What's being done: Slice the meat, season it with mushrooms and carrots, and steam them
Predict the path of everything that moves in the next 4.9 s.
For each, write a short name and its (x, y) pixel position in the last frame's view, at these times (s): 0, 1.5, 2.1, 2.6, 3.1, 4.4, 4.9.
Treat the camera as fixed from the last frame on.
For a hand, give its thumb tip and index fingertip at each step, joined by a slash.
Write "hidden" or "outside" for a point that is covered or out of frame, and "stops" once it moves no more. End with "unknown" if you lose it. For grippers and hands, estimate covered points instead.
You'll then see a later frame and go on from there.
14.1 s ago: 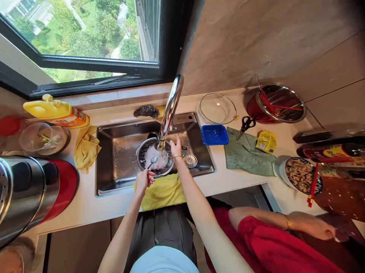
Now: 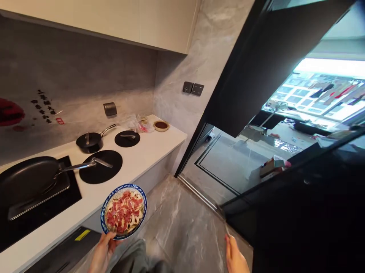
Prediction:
metal spoon: (226, 230) (186, 138) (171, 122) stops
blue-rimmed plate of meat and mushrooms: (124, 212) (158, 137) (162, 132) stops
left hand: (119, 227)/(117, 218) (160, 138)/(155, 139) (165, 134)/(159, 135) stops
right hand: (225, 234)/(223, 234) (191, 135)/(190, 140) (175, 123)/(174, 125) unknown

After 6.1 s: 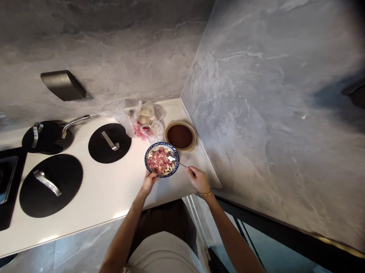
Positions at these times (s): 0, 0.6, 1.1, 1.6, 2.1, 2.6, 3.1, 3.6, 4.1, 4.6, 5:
metal spoon: (176, 161) (180, 147) (184, 142) (177, 151) (169, 162) (143, 185) outside outside hidden hidden hidden
blue-rimmed plate of meat and mushrooms: (162, 159) (161, 159) (162, 160) (162, 159) (158, 161) (137, 177) (79, 258) outside outside outside hidden
left hand: (158, 173)/(153, 162) (157, 173)/(152, 162) (158, 173)/(153, 162) (158, 173)/(153, 161) (153, 175)/(149, 163) (133, 196)/(129, 181) outside/(79, 270) outside outside unknown
right hand: (187, 169)/(184, 172) (190, 157)/(185, 158) (192, 148)/(188, 151) unknown

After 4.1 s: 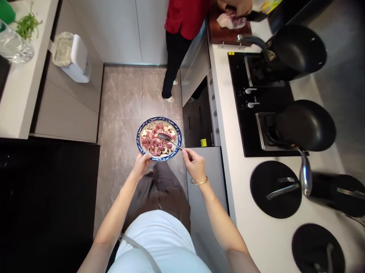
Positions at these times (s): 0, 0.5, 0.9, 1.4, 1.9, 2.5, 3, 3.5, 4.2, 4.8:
metal spoon: (170, 141) (165, 83) (151, 37) outside outside outside outside outside outside outside
blue-rimmed plate of meat and mushrooms: (159, 139) (153, 68) (136, 15) outside outside outside outside outside outside outside
left hand: (152, 155)/(150, 144) (150, 79)/(146, 79) (132, 22)/(129, 26) outside outside outside outside outside outside outside
right hand: (183, 151)/(180, 151) (179, 60)/(176, 63) outside outside outside outside outside outside outside outside

